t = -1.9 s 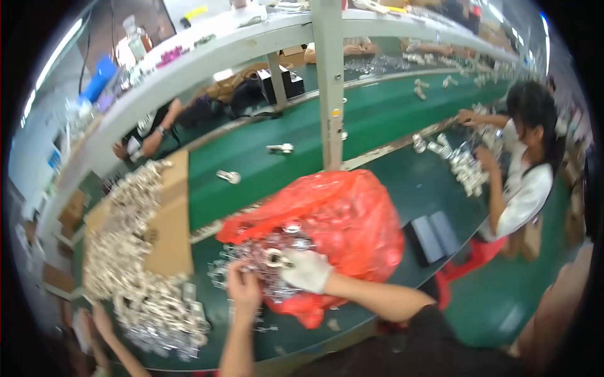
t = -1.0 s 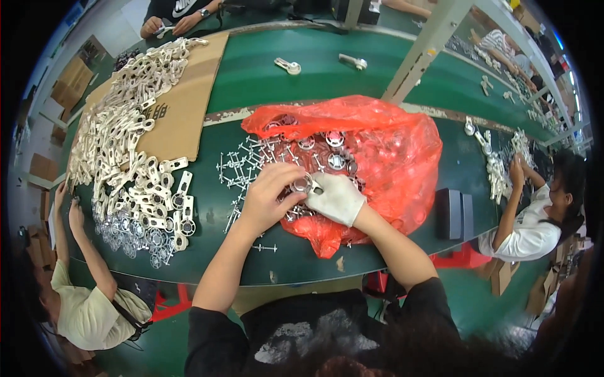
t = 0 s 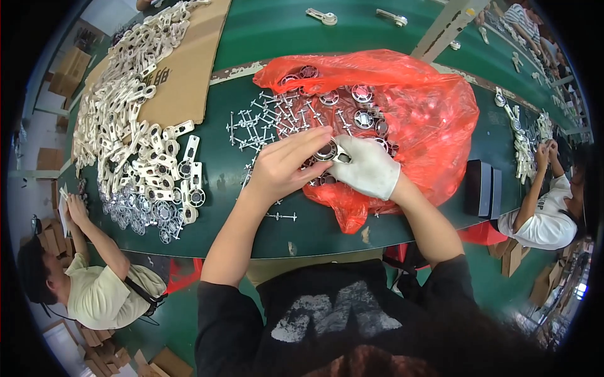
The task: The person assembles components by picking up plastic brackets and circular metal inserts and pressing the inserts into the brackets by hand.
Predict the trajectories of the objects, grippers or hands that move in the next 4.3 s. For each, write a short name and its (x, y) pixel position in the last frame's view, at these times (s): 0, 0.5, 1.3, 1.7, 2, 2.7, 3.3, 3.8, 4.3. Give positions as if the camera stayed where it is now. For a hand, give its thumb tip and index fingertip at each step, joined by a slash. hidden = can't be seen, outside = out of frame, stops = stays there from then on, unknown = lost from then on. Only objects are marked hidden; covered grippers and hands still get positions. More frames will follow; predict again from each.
white plastic bracket: (335, 153) (333, 153) (328, 159) (304, 117) (266, 27) (296, 15) hidden hidden hidden
white plastic bracket: hidden hidden hidden hidden hidden (200, 150) (388, 103) (410, 102) (388, 105)
left hand: (327, 160)/(329, 132) (328, 159)/(330, 132) (333, 163)/(339, 146) (302, 87)/(296, 96) (246, 31)/(255, 33) (195, 160)/(189, 153) (332, 162)/(331, 149) stops
right hand: (332, 165)/(332, 158) (333, 166)/(328, 161) (320, 167)/(326, 158) (324, 152)/(327, 128) (320, 150)/(316, 135) (328, 143)/(320, 135) (373, 108)/(381, 96) (405, 111)/(411, 96) (392, 119)/(393, 102)

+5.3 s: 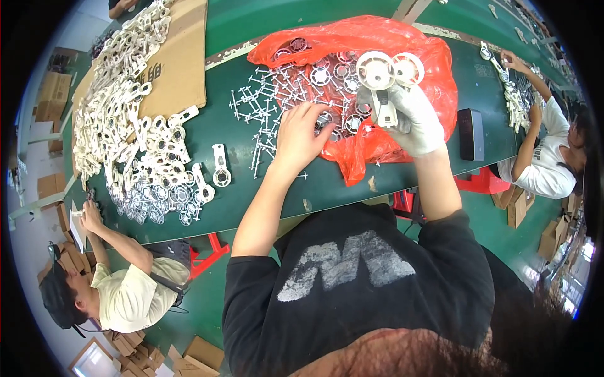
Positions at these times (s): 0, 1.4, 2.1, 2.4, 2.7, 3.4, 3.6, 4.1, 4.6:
white plastic bracket: (379, 85) (316, 121) (268, 93) (231, 74) (175, 91) (142, 236) (144, 232) (145, 236) (140, 243)
white plastic bracket: (406, 75) (354, 101) (354, 87) (353, 89) (359, 86) (357, 75) (360, 74) (361, 77) (350, 76)
left hand: (331, 126)/(327, 111) (337, 122)/(327, 105) (254, 87)/(267, 88) (223, 81)/(240, 73) (178, 97)/(188, 86) (143, 237)/(154, 230) (143, 231)/(154, 231) (147, 236)/(144, 232) (218, 178)/(215, 175)
right hand: (384, 84)/(372, 74) (341, 121)/(340, 110) (336, 97)/(346, 101) (339, 99)/(346, 99) (346, 99)/(353, 100) (348, 80)/(351, 79) (351, 80)/(354, 80) (348, 80)/(355, 82) (340, 92)/(344, 91)

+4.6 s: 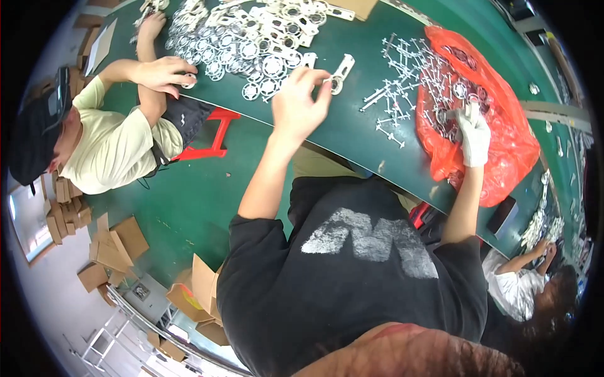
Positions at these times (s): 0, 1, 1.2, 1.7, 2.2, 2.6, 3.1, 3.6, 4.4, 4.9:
white plastic bracket: (471, 109) (476, 115) (464, 118) (480, 119) (494, 127) (488, 129) (483, 135) (484, 138) (479, 120) outside
round metal insert: hidden (453, 106) (445, 114) (447, 109) (446, 116) hidden hidden hidden hidden hidden
left hand: (327, 84)/(327, 79) (454, 103)/(456, 103) (451, 108)/(454, 103) (446, 122)/(459, 99) (443, 122)/(472, 109) (450, 121)/(460, 113) (437, 92)/(444, 85) (445, 94)/(457, 87) (449, 108)/(461, 102) outside
right hand: (456, 112)/(457, 114) (449, 114)/(457, 110) (437, 120)/(443, 112) (442, 119)/(451, 107) (443, 120)/(435, 107) (434, 119)/(435, 110) (425, 96)/(421, 93) (431, 92)/(429, 92) (438, 108)/(440, 97) (457, 112)/(463, 102)

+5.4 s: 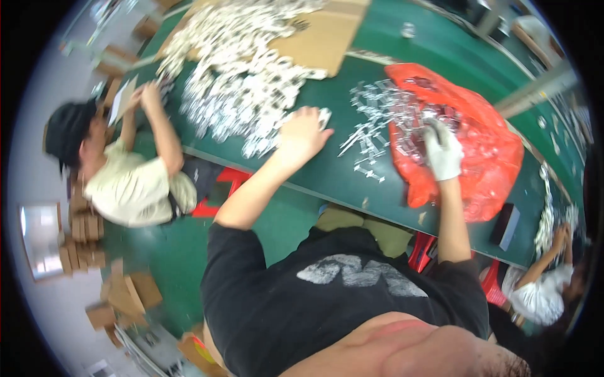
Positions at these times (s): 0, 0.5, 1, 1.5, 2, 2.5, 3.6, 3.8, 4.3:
white plastic bracket: (322, 119) (429, 128) (457, 125) (448, 129) (426, 141) (429, 143) (433, 143) (436, 155) (438, 139)
round metal insert: hidden hidden (410, 135) (422, 137) (418, 137) (420, 140) (423, 140) hidden hidden
left hand: (330, 132)/(314, 115) (430, 145)/(431, 123) (417, 141)/(415, 131) (422, 132)/(424, 129) (419, 129)/(422, 123) (421, 157)/(434, 130) (420, 150)/(434, 127) (415, 161)/(438, 145) (425, 132)/(430, 126)
right hand: (428, 131)/(430, 121) (431, 138)/(429, 114) (452, 132)/(465, 121) (443, 136)/(454, 125) (419, 153)/(429, 139) (425, 153)/(433, 136) (424, 155)/(435, 139) (419, 160)/(420, 152) (419, 146)/(420, 138)

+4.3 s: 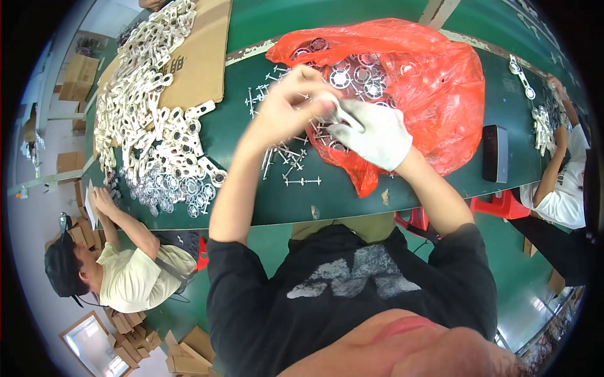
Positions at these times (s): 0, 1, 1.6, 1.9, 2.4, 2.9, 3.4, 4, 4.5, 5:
white plastic bracket: (340, 111) outside hidden hidden hidden hidden hidden hidden hidden hidden
white plastic bracket: (212, 172) (214, 161) (378, 75) (367, 83) (348, 118) (345, 126) (344, 122) (339, 129) hidden hidden
round metal insert: hidden hidden (341, 145) (339, 150) (339, 117) (334, 125) (334, 119) hidden hidden hidden
left hand: (330, 106)/(334, 93) (228, 167)/(215, 167) (335, 147)/(333, 134) (336, 152)/(339, 140) (339, 102)/(340, 99) (335, 113)/(330, 105) (341, 138)/(337, 100) (349, 137)/(351, 115) (265, 2)/(274, 8) (206, 117)/(196, 103)
right hand: (330, 126)/(333, 113) (351, 114)/(345, 102) (376, 80)/(379, 67) (362, 88)/(365, 75) (343, 127)/(348, 114) (341, 130)/(345, 119) (343, 131)/(345, 113) (335, 143)/(325, 131) (348, 110)/(346, 98) (345, 121)/(340, 112)

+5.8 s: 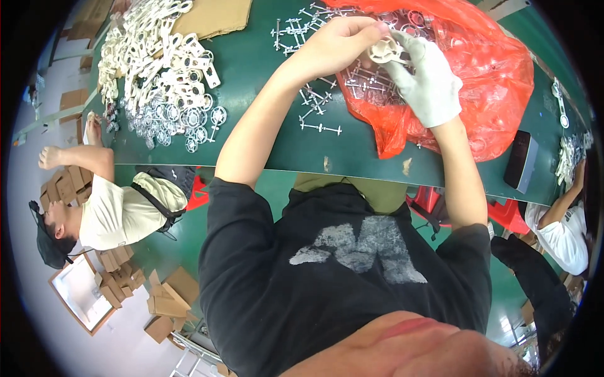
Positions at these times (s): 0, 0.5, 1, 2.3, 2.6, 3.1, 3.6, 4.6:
white plastic bracket: hidden hidden hidden (464, 34) (431, 34) (395, 68) (394, 69) (377, 72)
round metal insert: hidden hidden hidden (392, 27) (389, 30) (385, 45) (381, 62) (371, 72)
left hand: (386, 31)/(387, 44) (148, 1)/(160, 6) (121, 25)/(125, 19) (402, 45)/(396, 18) (384, 35)/(379, 20) (375, 68)/(401, 47) (386, 79)/(390, 39) (383, 87)/(387, 46)
right hand: (386, 62)/(394, 30) (397, 65)/(399, 38) (405, 72)/(405, 51) (444, 32)/(436, 33) (420, 41)/(427, 33) (392, 71)/(392, 59) (389, 79)/(390, 63) (366, 83)/(371, 82)

